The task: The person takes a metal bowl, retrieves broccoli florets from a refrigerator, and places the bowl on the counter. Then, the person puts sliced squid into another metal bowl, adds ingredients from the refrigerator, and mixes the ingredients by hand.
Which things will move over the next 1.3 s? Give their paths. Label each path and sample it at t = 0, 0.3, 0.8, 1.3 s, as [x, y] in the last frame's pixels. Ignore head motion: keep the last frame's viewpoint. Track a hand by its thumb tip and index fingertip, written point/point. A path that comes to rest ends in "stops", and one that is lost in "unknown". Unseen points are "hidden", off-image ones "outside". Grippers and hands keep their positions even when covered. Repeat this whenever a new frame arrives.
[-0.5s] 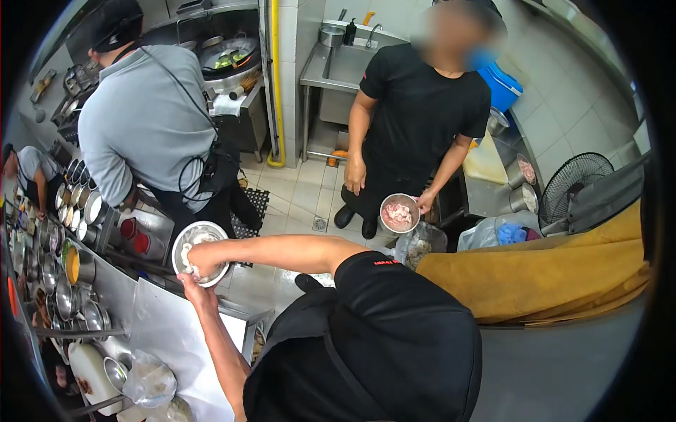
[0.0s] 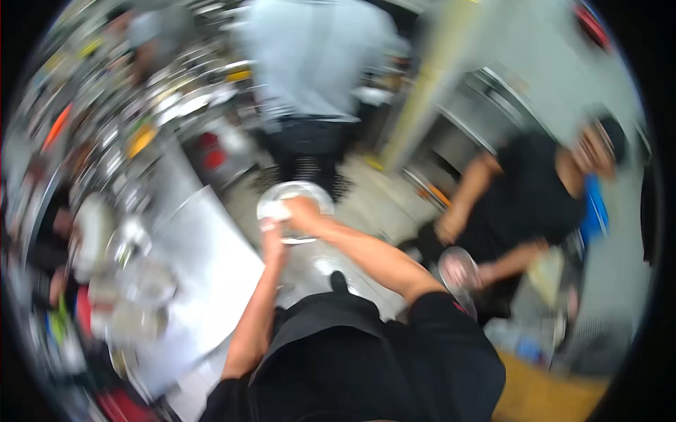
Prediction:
metal mixing bowl: [295, 212] [306, 211] [307, 201] [314, 206]
white sliced squid: [282, 208] [296, 213] [298, 204] [305, 209]
left hand: [270, 217]/[277, 214] [276, 212]/[281, 209] [283, 210]/[283, 206] [287, 212]/[292, 209]
right hand: [285, 217]/[281, 209] [291, 213]/[293, 202] [308, 213]/[294, 193] [306, 202]/[300, 192]

